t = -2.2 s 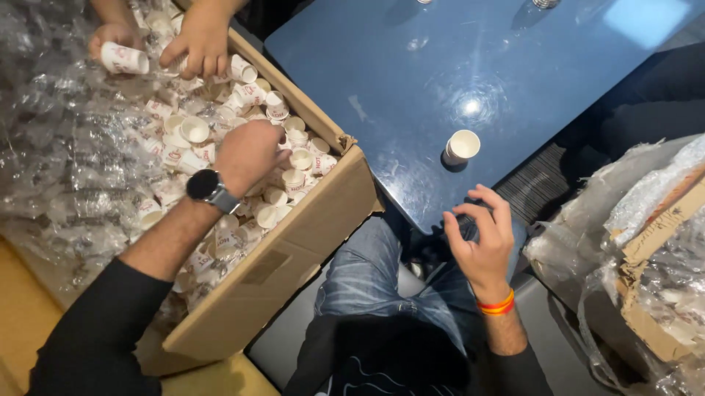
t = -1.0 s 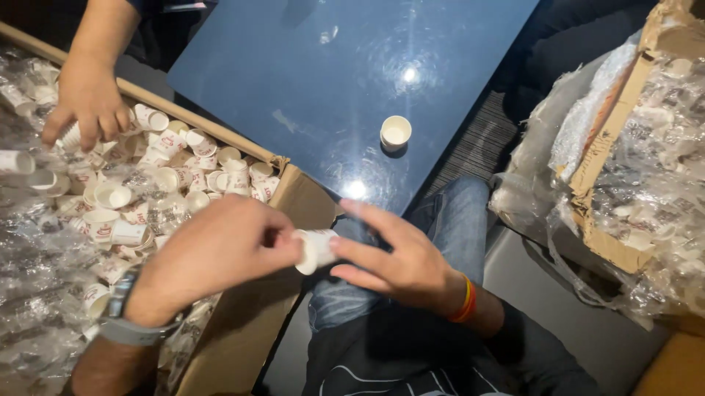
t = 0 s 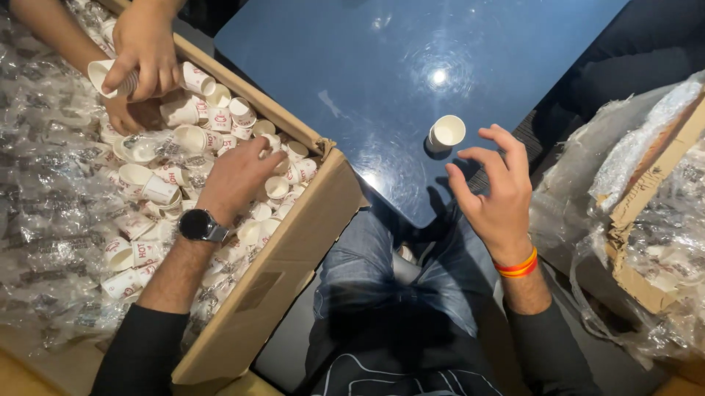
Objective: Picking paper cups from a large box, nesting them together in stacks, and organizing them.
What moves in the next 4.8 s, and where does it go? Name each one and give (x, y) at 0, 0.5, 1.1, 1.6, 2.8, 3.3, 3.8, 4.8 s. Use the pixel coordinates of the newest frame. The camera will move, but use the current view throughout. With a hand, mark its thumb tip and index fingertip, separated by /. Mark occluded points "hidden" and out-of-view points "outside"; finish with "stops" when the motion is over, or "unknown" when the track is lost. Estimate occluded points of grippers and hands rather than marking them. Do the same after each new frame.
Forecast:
white paper cup: hidden hidden (271, 148) (255, 136) hidden hidden hidden hidden
white paper cup: hidden hidden hidden hidden hidden (221, 145) (495, 108) hidden
left hand: (265, 173)/(270, 157) (268, 145)/(262, 136) (273, 158)/(267, 154) (257, 142)/(238, 138) (327, 235)/(312, 197) (225, 207)/(240, 194) (238, 193)/(244, 187) (247, 183)/(230, 154)
right hand: (451, 166)/(465, 154) (446, 186)/(456, 179) (467, 189)/(476, 185) (466, 200)/(476, 194) (305, 201)/(309, 188) (239, 148)/(244, 147) (494, 132)/(499, 119) (421, 210)/(419, 199)

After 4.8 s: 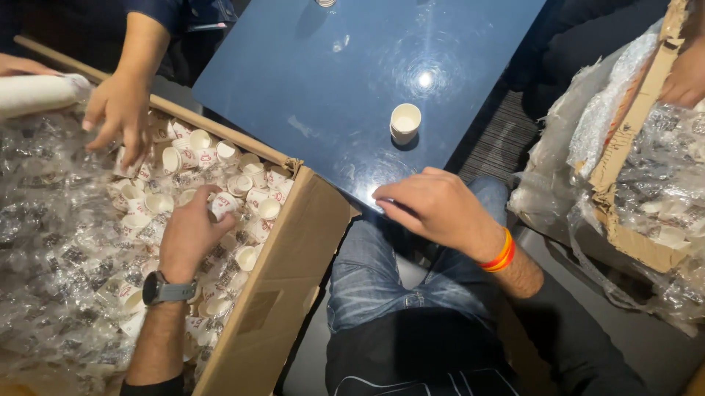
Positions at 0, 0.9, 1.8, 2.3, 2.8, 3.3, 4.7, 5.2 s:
white paper cup: (225, 206) (214, 199) (357, 70) (418, 101) hidden hidden hidden hidden
left hand: (235, 216)/(216, 192) (221, 209)/(218, 187) (373, 100)/(338, 41) (431, 114)/(414, 80) (430, 136)/(382, 86) (393, 237)/(386, 228) (392, 232)/(394, 209) (383, 243)/(391, 222)
right hand: (383, 207)/(379, 198) (233, 198)/(221, 187) (428, 122)/(420, 105) (500, 150)/(508, 135) (442, 171)/(445, 155) (247, 216)/(249, 214) (355, 136)/(366, 127) (228, 170)/(225, 167)

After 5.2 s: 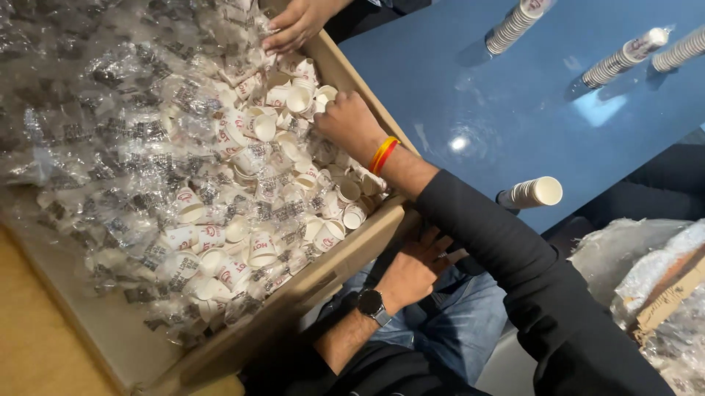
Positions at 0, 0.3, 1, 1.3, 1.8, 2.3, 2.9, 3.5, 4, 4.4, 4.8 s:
white paper cup: (325, 101) (413, 134) (582, 191) hidden hidden hidden hidden hidden hidden hidden hidden
white paper cup: hidden hidden hidden hidden (322, 109) (537, 237) hidden hidden hidden hidden hidden
white paper cup: hidden hidden hidden hidden hidden (483, 253) (578, 181) hidden hidden hidden hidden
left hand: (440, 267)/(465, 253) (442, 270)/(469, 249) (448, 265)/(471, 247) (442, 269)/(466, 249) (444, 279)/(474, 259) (489, 263)/(492, 231) (579, 205)/(569, 191) (541, 202)/(526, 160) (468, 275)/(472, 257) (448, 280)/(474, 256) (458, 281)/(476, 257)
right hand: (331, 124)/(330, 120) (412, 147)/(410, 101) (568, 194)/(589, 176) (395, 160)/(393, 144) (340, 129)/(341, 126) (541, 270)/(547, 252) (609, 214)/(627, 193) (576, 250)/(585, 242) (345, 134)/(341, 131) (353, 132)/(352, 127) (343, 129)/(338, 122)

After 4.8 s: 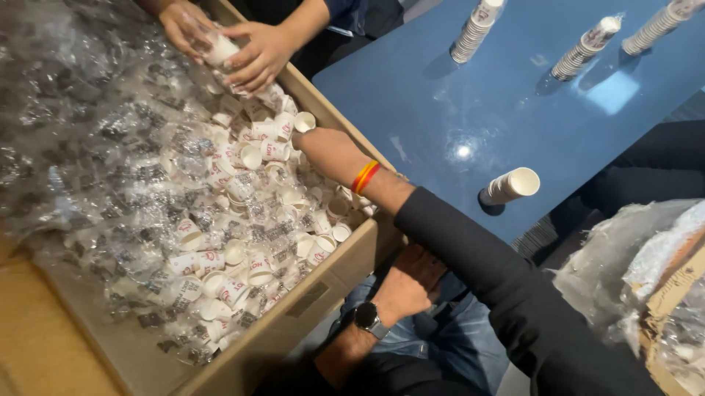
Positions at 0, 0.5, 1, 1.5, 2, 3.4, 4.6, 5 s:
white paper cup: hidden (399, 141) (543, 174) hidden hidden hidden hidden hidden
left hand: (437, 284)/(450, 258) (442, 293)/(463, 258) (436, 281)/(451, 248) (263, 141)/(262, 137) (308, 150)/(305, 147) (486, 214)/(491, 206) (451, 311)/(452, 299) (394, 300)/(393, 285)
right hand: (311, 150)/(306, 144) (409, 160)/(409, 133) (538, 193)/(548, 177) (517, 246)/(520, 238) (493, 267)/(495, 259) (486, 225)/(489, 215) (561, 193)/(578, 173) (534, 226)/(543, 193)

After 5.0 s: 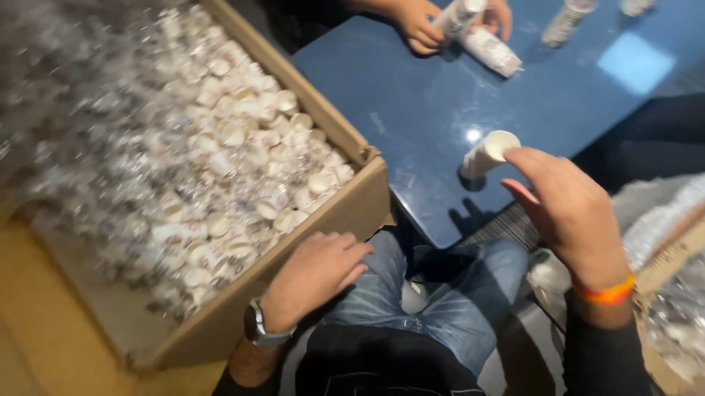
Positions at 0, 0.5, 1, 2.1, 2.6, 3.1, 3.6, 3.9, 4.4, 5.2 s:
stack of nested paper cups: (488, 154) (488, 154) (488, 154) (502, 162) (496, 149) (519, 140) stops
clear plastic sleeve: hidden hidden hidden (460, 188) (406, 202) (418, 214) (422, 296) (430, 153) (469, 81) (440, 110)
left hand: (362, 269)/(363, 254) (195, 173)/(165, 192) (241, 174)/(208, 186) (454, 200)/(447, 199) (416, 206)/(421, 204) (436, 217)/(439, 200) (444, 208)/(470, 208) (448, 191)/(452, 192) (446, 131)/(453, 124) (437, 133)/(445, 116)
right hand: (501, 190)/(504, 152) (419, 270)/(415, 258) (449, 224)/(458, 209) (491, 187)/(514, 157) (469, 174)/(500, 121) (474, 258)/(471, 229) (479, 246)/(491, 234) (487, 193)/(499, 184) (494, 156)/(499, 144) (510, 155)/(511, 155)

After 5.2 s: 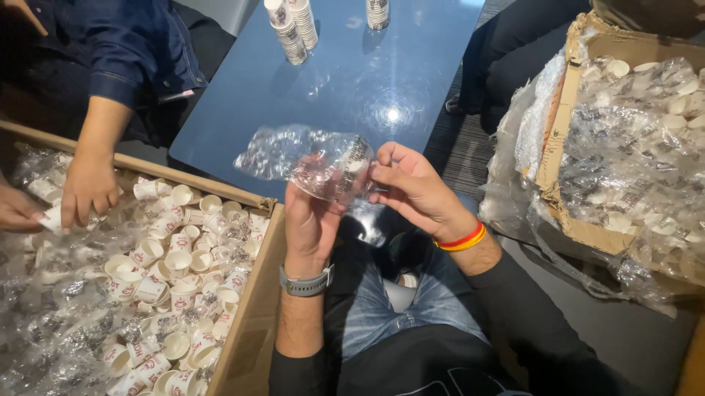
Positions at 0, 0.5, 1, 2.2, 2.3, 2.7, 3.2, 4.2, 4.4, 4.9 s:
stack of nested paper cups: (356, 165) (356, 165) (356, 165) (355, 178) (358, 179) (369, 195) (387, 231) (361, 248) (372, 252) (360, 250)
clear plastic sleeve: (305, 160) (324, 175) (321, 176) (362, 159) (365, 162) (385, 198) (411, 258) (370, 248) (388, 269) (390, 252)
left hand: (315, 178)/(318, 157) (338, 158)/(331, 146) (342, 161)/(347, 155) (347, 176)/(353, 181) (346, 178)/(348, 184) (348, 186)/(350, 186) (345, 191)/(347, 191) (357, 229)/(369, 197) (403, 283)/(406, 222) (417, 266)/(415, 242)
right hand: (379, 167)/(382, 165) (377, 149)/(388, 147) (373, 152)/(381, 151) (378, 175)/(379, 172) (380, 177)/(379, 173) (381, 184)/(383, 175) (399, 197)/(416, 193) (417, 276)/(413, 262) (410, 275)/(405, 258) (385, 277)/(371, 245)

